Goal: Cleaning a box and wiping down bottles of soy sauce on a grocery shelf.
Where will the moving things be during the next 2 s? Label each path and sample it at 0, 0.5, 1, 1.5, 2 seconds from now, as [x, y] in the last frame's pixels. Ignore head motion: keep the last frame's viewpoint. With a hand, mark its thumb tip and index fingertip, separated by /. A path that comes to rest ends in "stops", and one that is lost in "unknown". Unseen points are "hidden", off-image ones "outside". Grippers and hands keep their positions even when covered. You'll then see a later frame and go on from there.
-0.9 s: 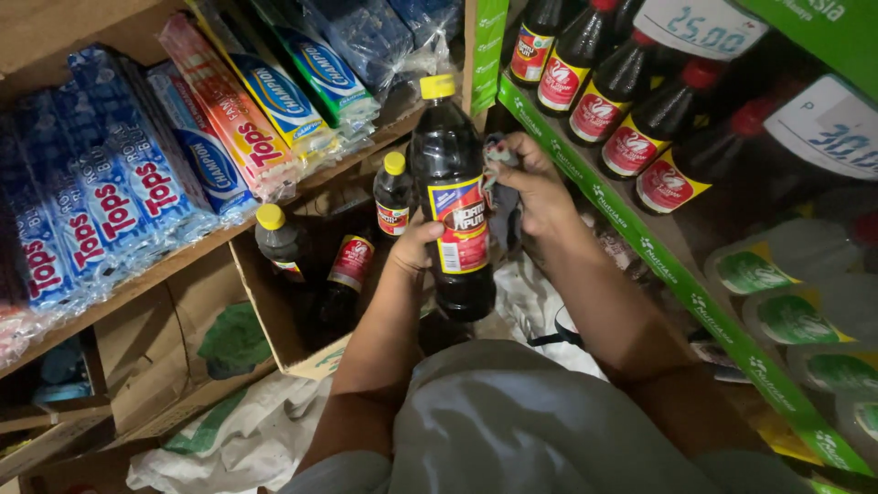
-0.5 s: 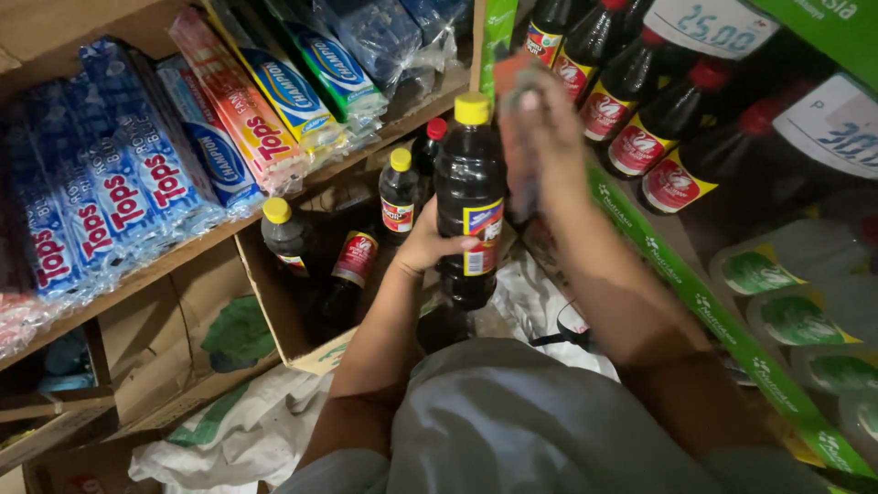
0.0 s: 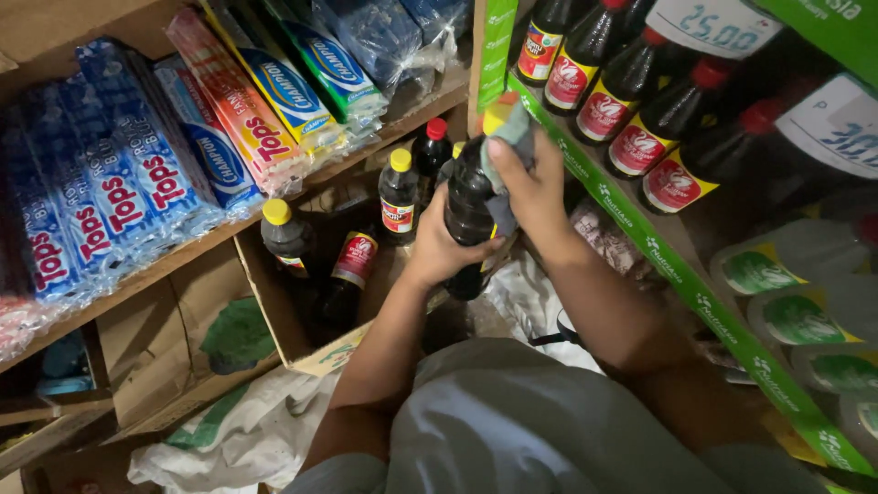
large yellow-capped soy sauce bottle: [475, 206] [480, 192] [453, 139] [454, 138] [444, 179]
grey patterned cleaning rag: [506, 154] [525, 179] [512, 230] [525, 230] [528, 195]
left hand: [500, 244]/[470, 182] [505, 240]/[469, 168] [481, 169]/[443, 127] [493, 174]/[457, 135] [454, 172]/[445, 162]
right hand: [490, 148]/[492, 119] [529, 174]/[517, 143] [522, 187]/[492, 189] [540, 180]/[514, 164] [551, 162]/[527, 161]

